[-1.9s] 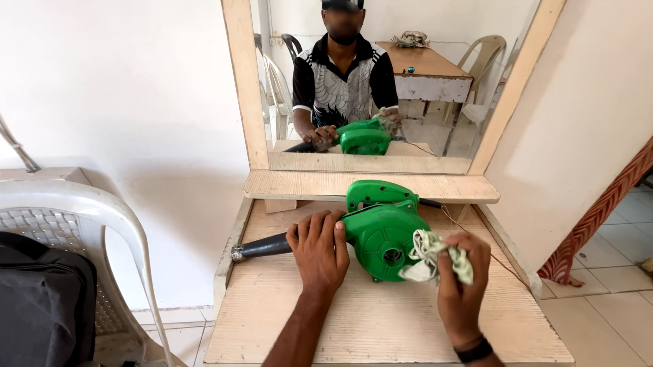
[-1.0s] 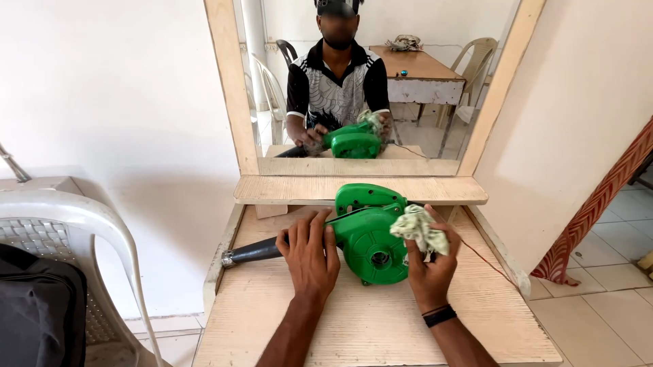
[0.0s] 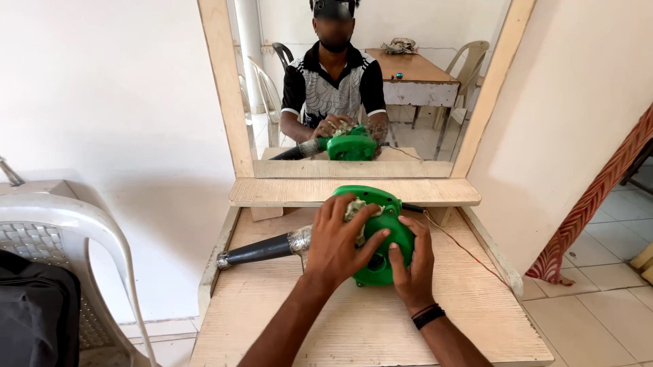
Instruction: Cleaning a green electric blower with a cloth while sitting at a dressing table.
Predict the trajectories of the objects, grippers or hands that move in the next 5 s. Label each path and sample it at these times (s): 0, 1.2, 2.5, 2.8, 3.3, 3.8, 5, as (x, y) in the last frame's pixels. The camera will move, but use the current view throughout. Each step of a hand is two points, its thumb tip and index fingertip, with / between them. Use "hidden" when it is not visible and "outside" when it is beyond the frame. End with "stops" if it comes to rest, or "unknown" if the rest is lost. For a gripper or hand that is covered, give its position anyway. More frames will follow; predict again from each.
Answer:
black blower nozzle: (267, 249) (267, 249) (263, 248) (259, 258) stops
pale green checked cloth: (359, 213) (345, 219) (419, 235) (430, 236) (387, 214) (363, 203) (412, 268)
left hand: (386, 232)/(373, 207) (339, 230)/(339, 206) (338, 217)/(327, 215) (338, 224)/(322, 234) stops
right hand: (393, 243)/(402, 219) (393, 244)/(402, 220) (415, 240)/(419, 223) (429, 240)/(422, 233) (380, 226)/(376, 207) (350, 203)/(360, 210) (413, 280)/(413, 258)

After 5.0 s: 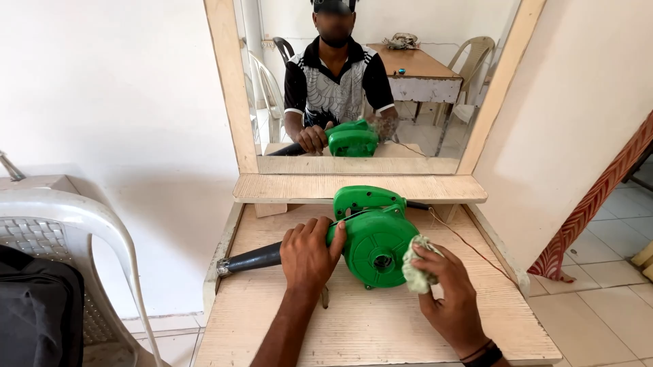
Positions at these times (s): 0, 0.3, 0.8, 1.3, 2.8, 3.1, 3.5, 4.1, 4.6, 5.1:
pale green checked cloth: (419, 264) (398, 288) (402, 289) (346, 253) (397, 221) (386, 233) (374, 216) (403, 208) (373, 215) (379, 207)
left hand: (340, 222)/(327, 233) (340, 222)/(327, 233) (340, 223)/(328, 233) (327, 220)/(327, 235) (326, 221)/(328, 227) (390, 251)/(382, 207) (378, 234)/(387, 201) (401, 214)/(405, 187) (372, 205)/(367, 198) (372, 222)/(377, 191)
right hand: (420, 277)/(421, 255) (408, 298)/(394, 290) (412, 295)/(396, 291) (360, 255)/(343, 241) (397, 243)/(396, 218) (387, 254)/(403, 225) (389, 253)/(411, 222) (387, 253)/(410, 218) (389, 251)/(397, 224) (389, 252)/(405, 232)

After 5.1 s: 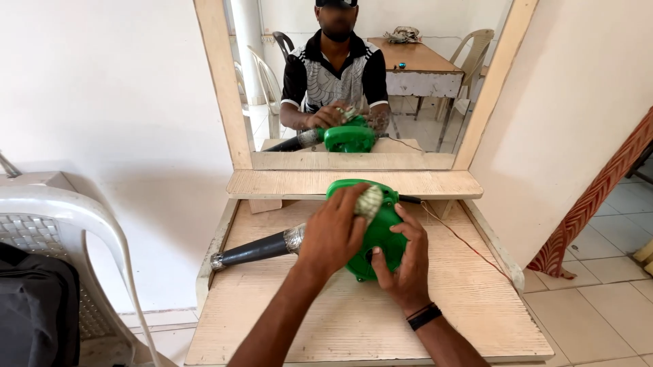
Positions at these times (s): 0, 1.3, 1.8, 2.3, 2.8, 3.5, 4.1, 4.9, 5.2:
pale green checked cloth: (367, 202) (422, 216) (401, 206) (341, 201) (341, 197) (346, 192) (398, 235) (415, 232) (415, 231)
left hand: (360, 217)/(366, 186) (339, 212)/(325, 224) (336, 211)/(324, 227) (324, 210)/(322, 230) (322, 210)/(321, 228) (322, 210)/(321, 229) (321, 211)/(321, 230) (326, 227)/(325, 224) (331, 241)/(336, 265)
right hand: (378, 247)/(394, 227) (423, 223)/(428, 210) (405, 211)/(406, 195) (331, 203)/(342, 205) (329, 197)/(347, 204) (334, 190)/(348, 200) (395, 233)/(391, 224) (413, 227)/(406, 217) (415, 226)/(405, 220)

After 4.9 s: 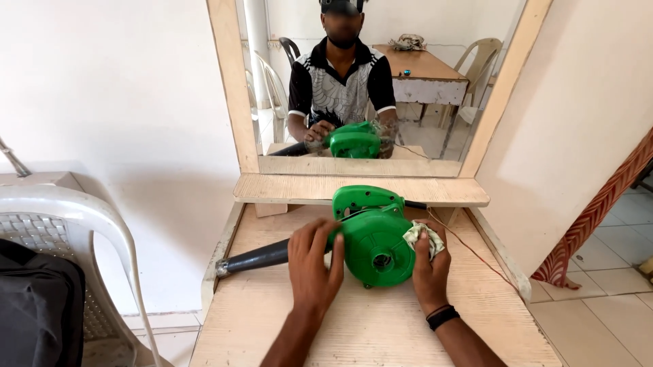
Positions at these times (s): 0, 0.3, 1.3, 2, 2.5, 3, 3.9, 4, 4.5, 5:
green electric blower body: (375, 238) (374, 239) (364, 247) (378, 251) (373, 243) (374, 245) (376, 249) (376, 249) (379, 253) (377, 244)
black blower nozzle: (267, 256) (268, 254) (257, 196) (372, 165) (402, 148) (404, 155) (372, 135) (366, 136) (374, 141) (404, 155)
pale green checked cloth: (424, 239) (424, 238) (411, 247) (370, 121) (425, 152) (406, 94) (387, 180) (384, 185) (380, 140) (424, 183)
left hand: (338, 233)/(337, 230) (340, 247)/(344, 270) (338, 208)/(339, 218) (412, 217)/(377, 222) (422, 226)/(389, 225) (425, 222)/(388, 227) (397, 219)/(380, 217) (392, 217)/(380, 213) (414, 213)/(377, 226) (424, 226)/(386, 229)
right hand: (422, 234)/(416, 224) (424, 233)/(414, 226) (413, 238)/(399, 243) (355, 120)/(361, 101) (380, 168)/(390, 166) (428, 71)/(384, 81) (382, 190)/(383, 177) (381, 194)/(385, 181) (367, 138)/(356, 136) (415, 179)/(386, 174)

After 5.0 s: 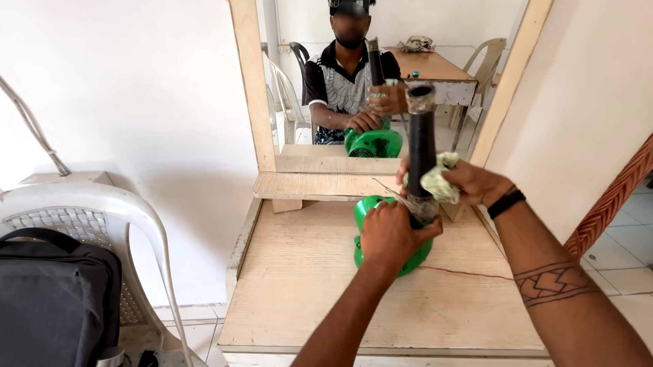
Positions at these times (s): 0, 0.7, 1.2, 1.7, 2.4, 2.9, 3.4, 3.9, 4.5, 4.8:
green electric blower body: (394, 239) (388, 250) (388, 236) (390, 232) (401, 233) (395, 235) (403, 234) (402, 235) (406, 226) (406, 226)
black blower nozzle: (421, 153) (346, 148) (291, 214) (294, 224) (296, 229) (289, 239) (253, 242) (348, 232) (341, 240) (332, 240)
pale green checked cloth: (441, 178) (406, 200) (412, 230) (416, 238) (434, 236) (429, 235) (443, 240) (438, 242) (383, 285) (375, 276)
left hand: (440, 221)/(403, 224) (397, 213)/(374, 218) (354, 215)/(367, 228) (350, 224)/(372, 235) (353, 237)/(356, 208) (349, 243)/(342, 225) (307, 243)/(304, 213) (374, 228)/(356, 211) (391, 256)/(383, 239) (385, 246)/(369, 234)
right hand: (432, 175)/(404, 170) (399, 199)/(392, 187) (401, 231)/(408, 210) (403, 241)/(419, 214) (425, 240)/(439, 214) (412, 237)/(433, 212) (425, 239)/(447, 218) (424, 242)/(444, 222) (372, 293)/(378, 263) (372, 286)/(372, 252)

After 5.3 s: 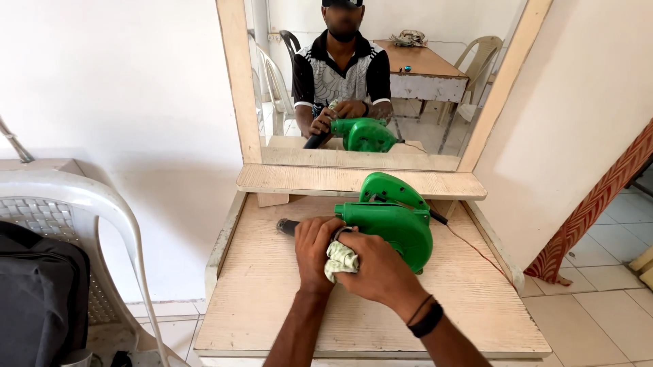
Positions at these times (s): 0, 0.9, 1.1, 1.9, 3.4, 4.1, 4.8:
black blower nozzle: (304, 230) (295, 227) (296, 228) (307, 231) (285, 193) (288, 202) (284, 210)
pale green checked cloth: (341, 257) (345, 246) (348, 248) (429, 215) (423, 221) (424, 220) (418, 220)
left hand: (353, 232)/(341, 223) (348, 236)/(338, 219) (348, 236)/(340, 220) (353, 234)/(340, 215) (334, 219)/(341, 201) (347, 217)/(350, 200) (339, 223)/(342, 212)
right hand: (335, 269)/(342, 256) (343, 258)/(339, 234) (347, 253)/(342, 233) (424, 224)/(439, 206) (421, 225)/(428, 213) stops

